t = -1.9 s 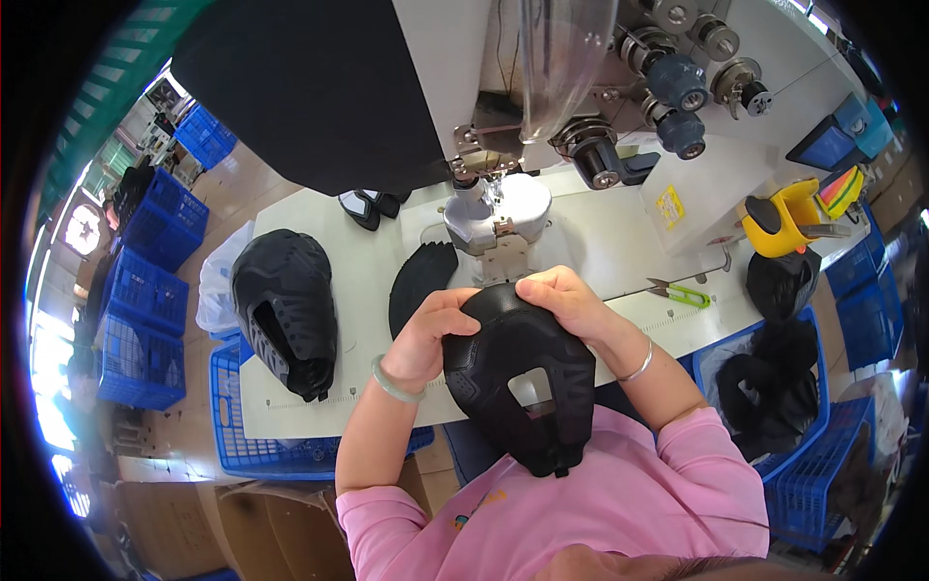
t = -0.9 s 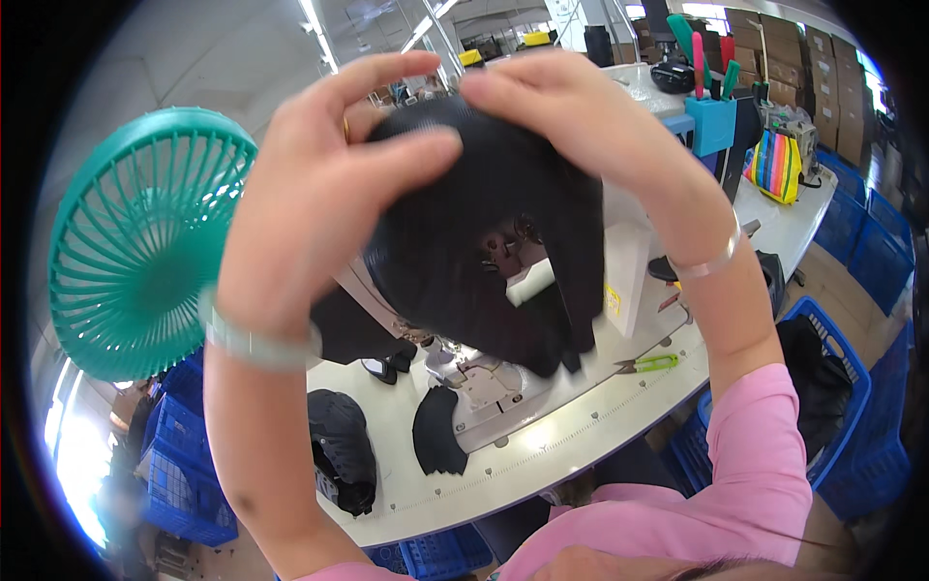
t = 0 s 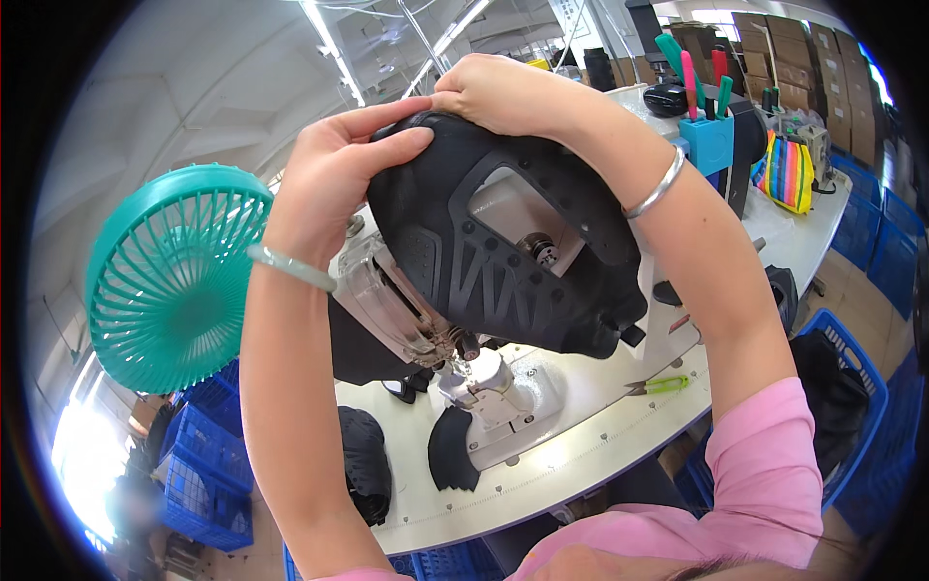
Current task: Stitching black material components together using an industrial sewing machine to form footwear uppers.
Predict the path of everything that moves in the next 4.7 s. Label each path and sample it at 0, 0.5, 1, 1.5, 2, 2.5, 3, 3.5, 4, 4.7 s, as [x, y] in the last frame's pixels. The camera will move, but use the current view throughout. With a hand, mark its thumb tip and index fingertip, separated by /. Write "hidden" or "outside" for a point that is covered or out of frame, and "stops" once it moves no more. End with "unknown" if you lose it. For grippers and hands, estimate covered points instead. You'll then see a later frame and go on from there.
black shoe upper: [501, 232] [506, 237] [512, 316] [510, 433] [506, 469] [507, 483] [349, 472] [346, 454] stops
black shoe upper: [781, 296] [781, 296] [781, 296] [781, 296] [781, 296] [781, 296] [781, 296] [763, 315] [760, 336] [640, 461]
left hand: [421, 129]/[423, 101] [418, 130]/[422, 102] [353, 273]/[405, 166] [460, 405]/[480, 386] [456, 422]/[482, 412] [488, 449]/[491, 437] [310, 444]/[291, 444] [303, 423]/[286, 409] [424, 431]/[418, 414] [452, 433]/[440, 408]
right hand: [420, 107]/[450, 112] [423, 112]/[436, 108] [433, 152]/[434, 112] [480, 340]/[478, 321] [502, 392]/[501, 387] [500, 409]/[501, 403] [553, 446]/[542, 441] [776, 310]/[789, 294] [776, 320]/[788, 307] [666, 420]/[636, 409]

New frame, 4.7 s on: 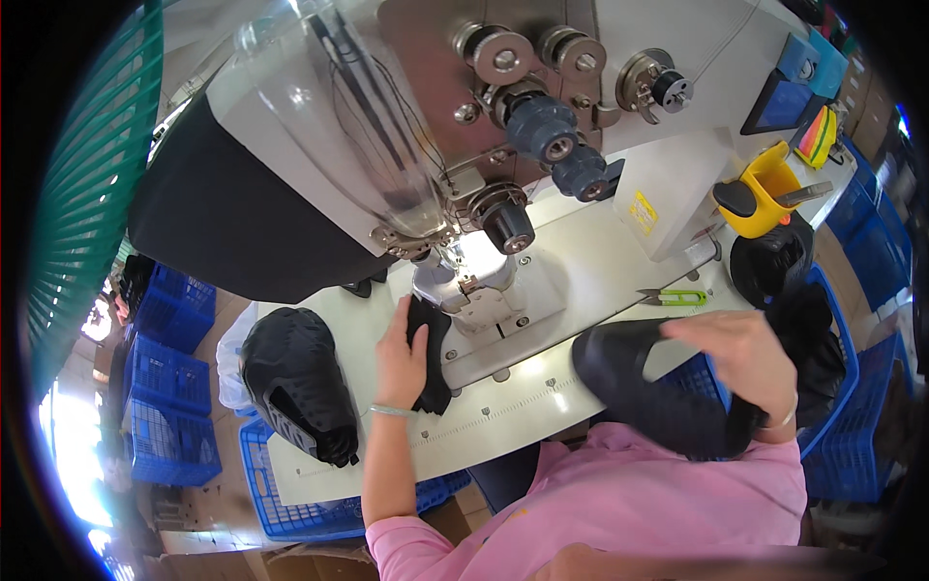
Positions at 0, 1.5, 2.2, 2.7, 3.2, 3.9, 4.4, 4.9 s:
black shoe upper: [660, 386] [494, 302] [496, 300] [504, 299] [504, 284] [523, 285] [523, 287] [514, 279]
curved black material strip: [431, 353] [438, 347] [445, 341] [445, 347] [442, 339] [436, 346] [446, 351] [459, 346]
left hand: [425, 331]/[408, 299] [463, 318]/[464, 291] [462, 319]/[467, 287] [462, 320]/[465, 296] [458, 312]/[460, 281] [455, 305]/[452, 286] [456, 308]/[456, 281] [421, 336]/[451, 288]
right hand: [705, 347]/[676, 328] [556, 292]/[513, 293] [545, 297]/[499, 291] [541, 296]/[500, 286] [538, 293]/[490, 277] [506, 324]/[488, 274] [500, 317]/[490, 273] [511, 294]/[494, 260]

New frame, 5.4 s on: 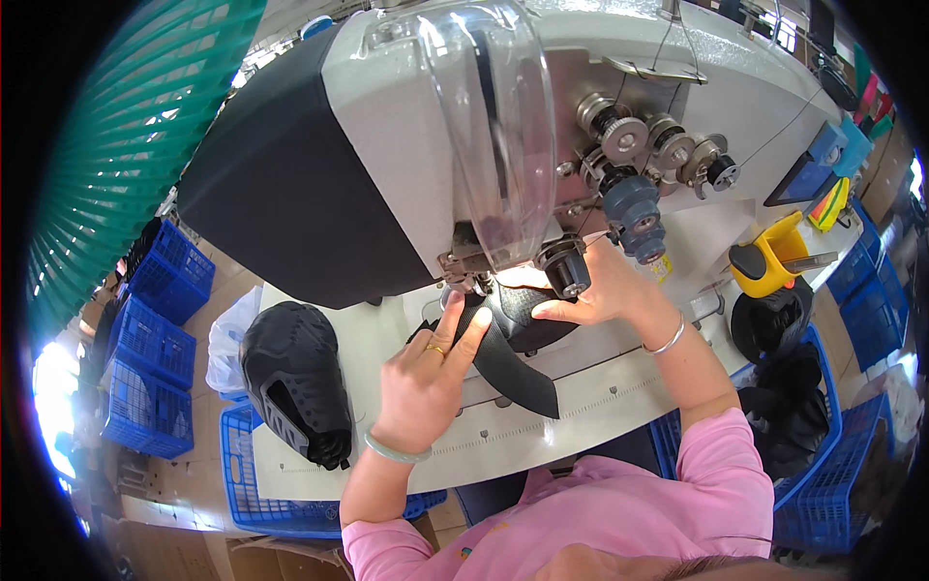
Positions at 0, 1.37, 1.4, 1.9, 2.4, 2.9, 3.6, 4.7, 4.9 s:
curved black material strip: [505, 367] [523, 354] [523, 354] [527, 342] [523, 337] [515, 334] [514, 336] [500, 340] [513, 337]
left hand: [452, 355]/[486, 317] [470, 343]/[486, 319] [469, 342]/[486, 319] [470, 332]/[486, 308] [473, 341]/[485, 315] [465, 339]/[481, 311] [473, 343]/[485, 317] [465, 317]/[462, 304] [471, 339]/[480, 318]
right hand: [534, 320]/[535, 284] [540, 347]/[524, 333] [541, 345]/[524, 331] [539, 328]/[520, 318] [536, 327]/[516, 305] [533, 333]/[505, 312] [542, 346]/[509, 324] [532, 354]/[498, 322] [538, 354]/[505, 327]

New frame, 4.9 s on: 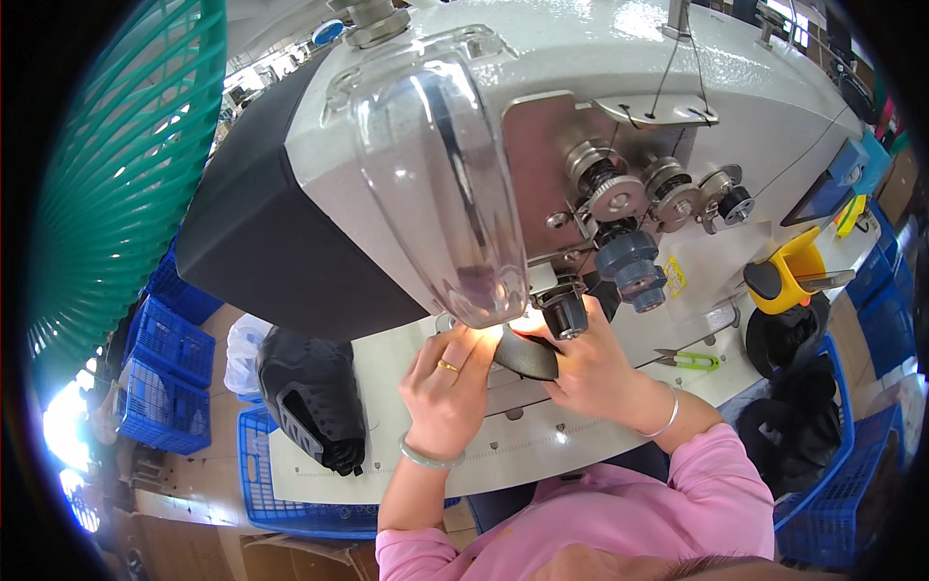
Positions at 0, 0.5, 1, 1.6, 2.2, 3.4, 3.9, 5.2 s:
black shoe upper: [547, 334] [546, 334] [548, 329] [549, 339] [548, 334] [586, 317] [588, 318] [589, 309]
left hand: [480, 356]/[488, 336] [477, 359]/[491, 335] [484, 331]/[477, 322] [475, 362]/[489, 339] [474, 356]/[491, 335] [469, 351]/[487, 328] [472, 354]/[492, 333] [476, 355]/[493, 333]
right hand: [547, 369]/[514, 344] [545, 365]/[514, 345] [507, 373]/[498, 342] [544, 381]/[528, 360] [546, 367]/[511, 348] [534, 375]/[519, 354] [528, 373]/[514, 345] [535, 367]/[521, 348]

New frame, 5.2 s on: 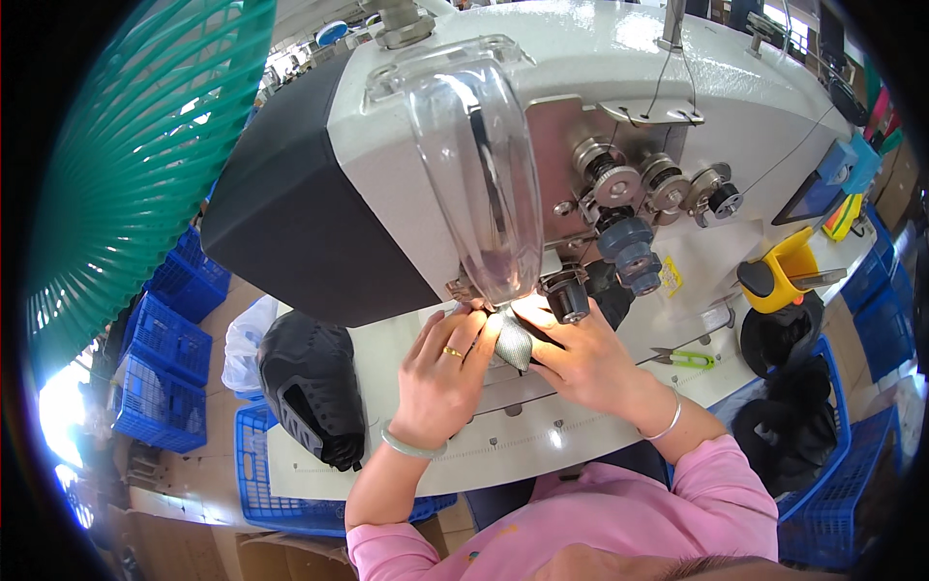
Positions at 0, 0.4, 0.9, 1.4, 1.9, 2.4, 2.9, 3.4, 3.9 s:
curved black material strip: [511, 341] [503, 336] [506, 339] [502, 329] [501, 327] [500, 319] [497, 310] stops
left hand: [479, 349]/[496, 327] [479, 346]/[490, 324] [477, 347]/[497, 323] [482, 347]/[492, 325] [478, 346]/[492, 322] [482, 347]/[491, 327] [477, 339]/[491, 322] [482, 333]/[483, 321] [481, 324]/[483, 313]
right hand: [536, 362]/[523, 343] [543, 360]/[518, 334] [532, 364]/[516, 333] [535, 363]/[518, 335] [520, 369]/[511, 334] [537, 344]/[522, 307] [531, 346]/[519, 305] [526, 346]/[517, 306] [525, 332]/[520, 295]

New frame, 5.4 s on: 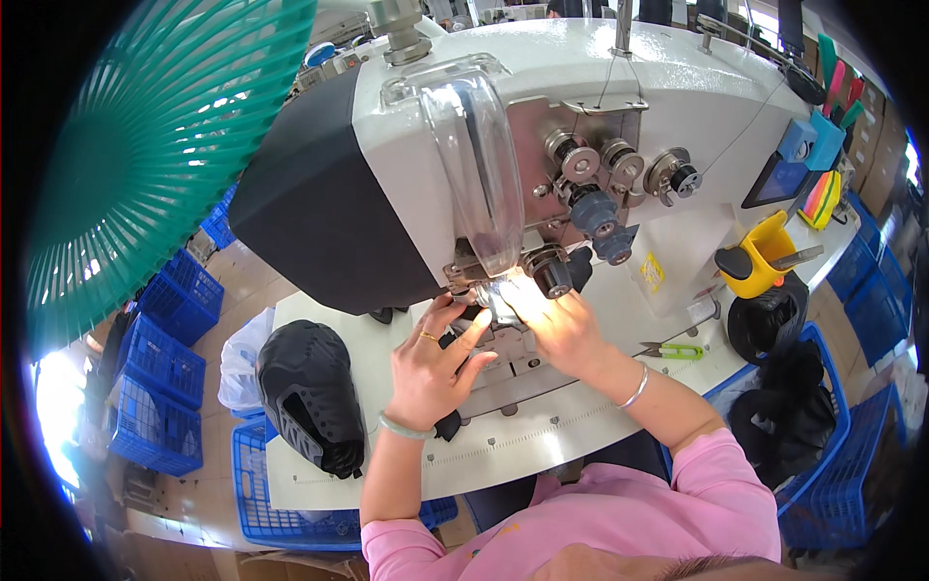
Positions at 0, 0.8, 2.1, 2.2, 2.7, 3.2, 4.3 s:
black shoe upper: [525, 290] hidden [527, 433] [524, 430] [331, 440] [312, 390] [312, 390]
curved black material strip: [479, 302] hidden [509, 364] [507, 363] [301, 392] [303, 332] [303, 332]
black shoe upper: [766, 318] [766, 318] [766, 318] [766, 318] [766, 318] [766, 318] [585, 426]
left hand: [490, 354]/[487, 321] [415, 260]/[400, 240] [489, 370]/[505, 384] [478, 367]/[495, 381] [286, 402]/[266, 403] [241, 375]/[224, 362] [466, 363]/[452, 328]
right hand: [531, 318]/[512, 296] [530, 264]/[527, 237] [514, 345]/[515, 377] [507, 345]/[510, 376] [543, 427]/[521, 421] [752, 336]/[773, 312] [606, 403]/[573, 400]

